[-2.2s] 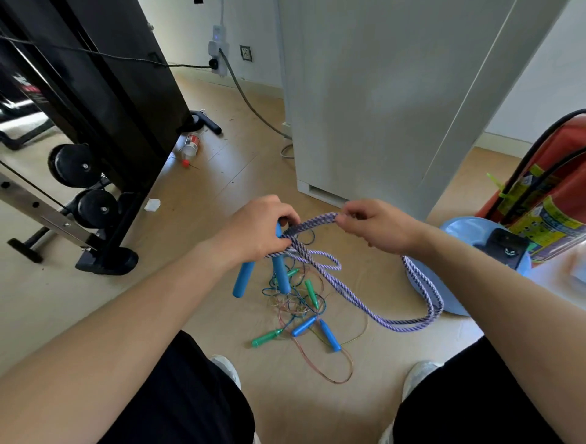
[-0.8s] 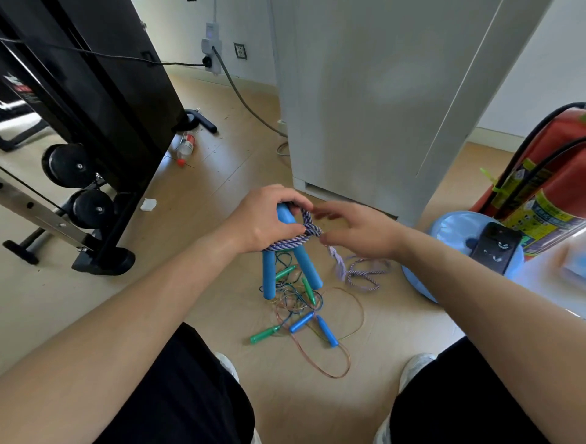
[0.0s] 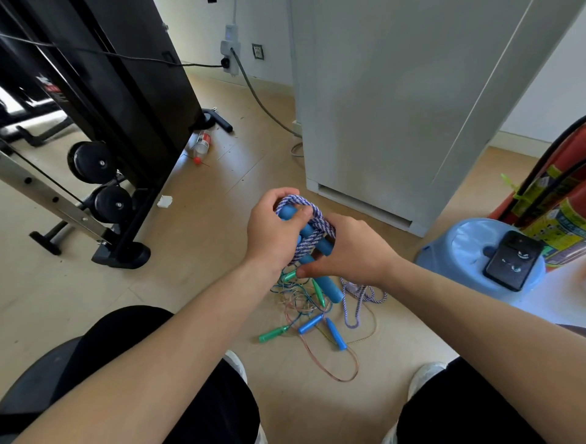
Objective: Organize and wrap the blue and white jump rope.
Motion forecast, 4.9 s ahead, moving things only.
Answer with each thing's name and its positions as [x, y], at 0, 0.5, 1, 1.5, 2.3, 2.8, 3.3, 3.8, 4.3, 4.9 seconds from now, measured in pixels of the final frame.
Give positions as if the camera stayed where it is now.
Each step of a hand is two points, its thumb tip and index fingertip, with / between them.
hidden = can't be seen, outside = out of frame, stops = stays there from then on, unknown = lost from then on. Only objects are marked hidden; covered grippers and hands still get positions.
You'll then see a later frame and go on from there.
blue and white jump rope: [309, 240] [315, 244] [315, 254] [311, 262] [326, 264] [339, 257] [308, 205] [314, 227] [343, 253] [306, 213]
left hand: [308, 208]/[298, 193] [308, 208]/[302, 205] [312, 224]/[304, 229] [311, 238]/[297, 240] [326, 240]/[318, 240] [336, 233]/[332, 231] [285, 188]/[290, 202] [314, 220]/[306, 216] [354, 265]/[333, 235] [312, 202]/[293, 196]
right hand: [295, 272]/[317, 244] [307, 268]/[320, 245] [309, 268]/[318, 252] [322, 234]/[340, 251] [335, 206]/[349, 217] [365, 186]/[375, 200] [307, 252]/[312, 267] [321, 237]/[340, 256] [357, 221]/[367, 232] [330, 241]/[328, 267]

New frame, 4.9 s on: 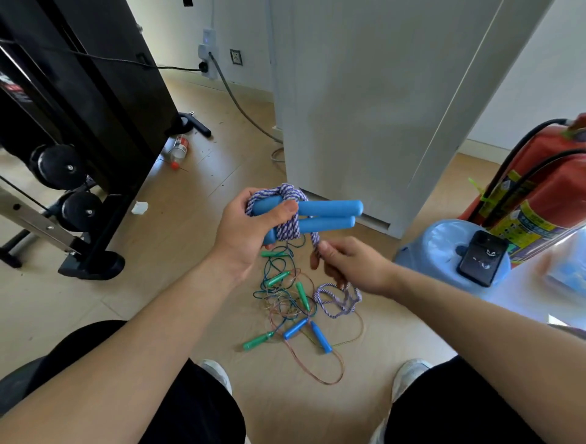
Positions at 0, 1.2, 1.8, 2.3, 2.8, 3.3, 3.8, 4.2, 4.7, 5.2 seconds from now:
blue and white jump rope: [293, 216] [315, 232] [297, 220] [319, 241] [298, 208] [301, 226] [332, 251] [316, 227] [298, 219] [324, 247]
left hand: [299, 206]/[279, 200] [320, 227]/[300, 213] [311, 221]/[282, 207] [319, 234]/[303, 217] [289, 194]/[271, 201] [312, 226]/[288, 216] [342, 253]/[312, 228] [313, 218]/[297, 213] [297, 206]/[268, 198] [330, 239]/[305, 220]
right hand: [316, 244]/[315, 269] [337, 224]/[347, 242] [317, 236]/[339, 251] [340, 217]/[345, 234] [313, 250]/[323, 268] [308, 249]/[321, 261] [342, 230]/[356, 233] [358, 232]/[349, 242] [323, 252]/[338, 266] [350, 237]/[359, 240]

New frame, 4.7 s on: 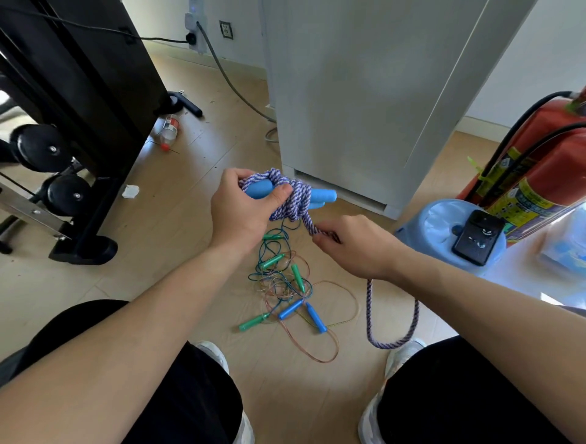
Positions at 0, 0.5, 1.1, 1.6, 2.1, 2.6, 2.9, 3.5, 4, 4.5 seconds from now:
blue and white jump rope: [288, 197] [316, 226] [309, 213] [301, 196] [313, 190] [310, 185] [311, 183] [306, 182] [300, 190] [299, 187]
left hand: [287, 183]/[256, 176] [322, 217]/[295, 198] [298, 198]/[279, 193] [286, 178]/[262, 184] [300, 175]/[271, 178] [303, 173]/[272, 172] [309, 172]/[278, 168] [299, 172]/[269, 169] [296, 177]/[266, 180] [296, 174]/[267, 169]
right hand: [315, 231]/[330, 246] [343, 216]/[352, 218] [345, 202]/[359, 211] [348, 197]/[346, 201] [351, 193]/[352, 168] [340, 196]/[343, 187] [343, 196]/[334, 183] [342, 197]/[325, 166] [333, 201]/[316, 187] [319, 204]/[318, 179]

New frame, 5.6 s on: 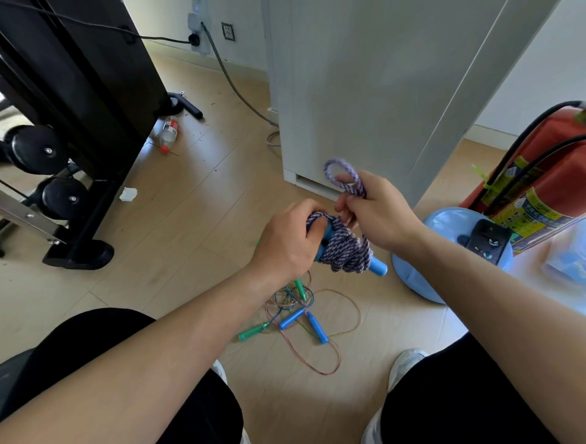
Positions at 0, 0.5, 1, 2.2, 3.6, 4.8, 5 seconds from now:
blue and white jump rope: [342, 245] [340, 244] [336, 246] [336, 250] [321, 236] [304, 228] [302, 226]
left hand: [320, 216]/[324, 214] [318, 209]/[322, 208] [309, 209]/[311, 210] [315, 218]/[325, 208] [311, 207]/[323, 207] [277, 194]/[273, 189] [274, 193]/[271, 187]
right hand: [357, 198]/[340, 199] [331, 182]/[338, 219] [322, 197]/[337, 218] [318, 214]/[329, 217] [327, 208]/[332, 213] [334, 230]/[313, 224] [328, 238]/[314, 221]

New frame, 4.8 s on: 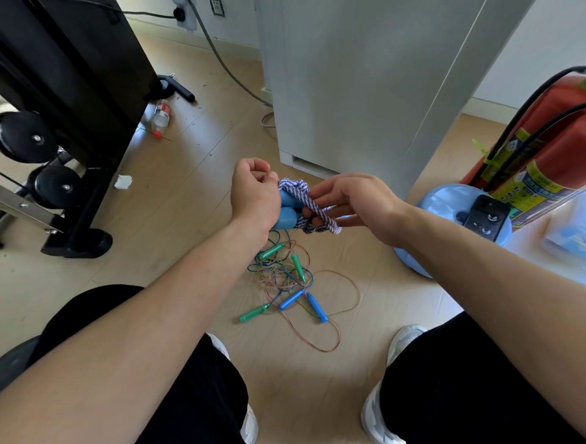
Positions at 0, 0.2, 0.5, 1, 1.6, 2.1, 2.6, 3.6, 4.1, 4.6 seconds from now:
blue and white jump rope: [299, 206] [297, 204] [291, 193] [309, 208] [308, 221] [310, 245] [310, 240] [297, 237] [264, 131] outside
left hand: [269, 172]/[266, 167] [266, 171]/[264, 165] [253, 167]/[253, 159] [272, 172]/[290, 171] [289, 176]/[308, 178] [313, 209]/[307, 210] [298, 212]/[293, 214] [293, 186]/[285, 197] [276, 121]/[273, 131] outside
right hand: [329, 207]/[307, 201] [323, 215]/[308, 198] [312, 208]/[307, 193] [328, 246]/[313, 185] [301, 252]/[310, 211] [313, 270]/[322, 237] [308, 265]/[318, 228] [302, 270]/[296, 215] [248, 152]/[259, 151] [160, 13]/[196, 38]

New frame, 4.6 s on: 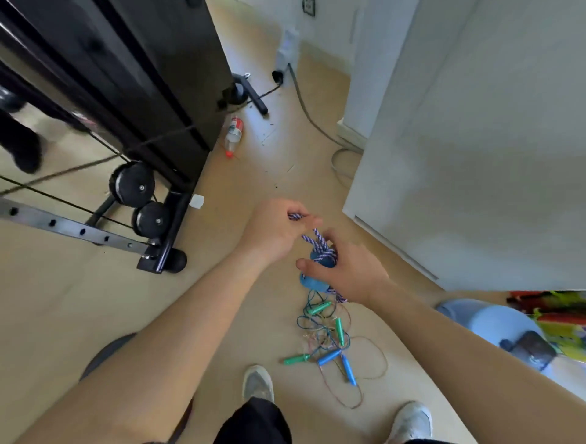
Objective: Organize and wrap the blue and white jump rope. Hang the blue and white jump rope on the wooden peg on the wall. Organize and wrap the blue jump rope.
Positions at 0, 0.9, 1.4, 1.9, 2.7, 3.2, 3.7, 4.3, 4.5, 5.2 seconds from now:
blue and white jump rope: [320, 264] outside outside outside outside outside outside outside outside hidden

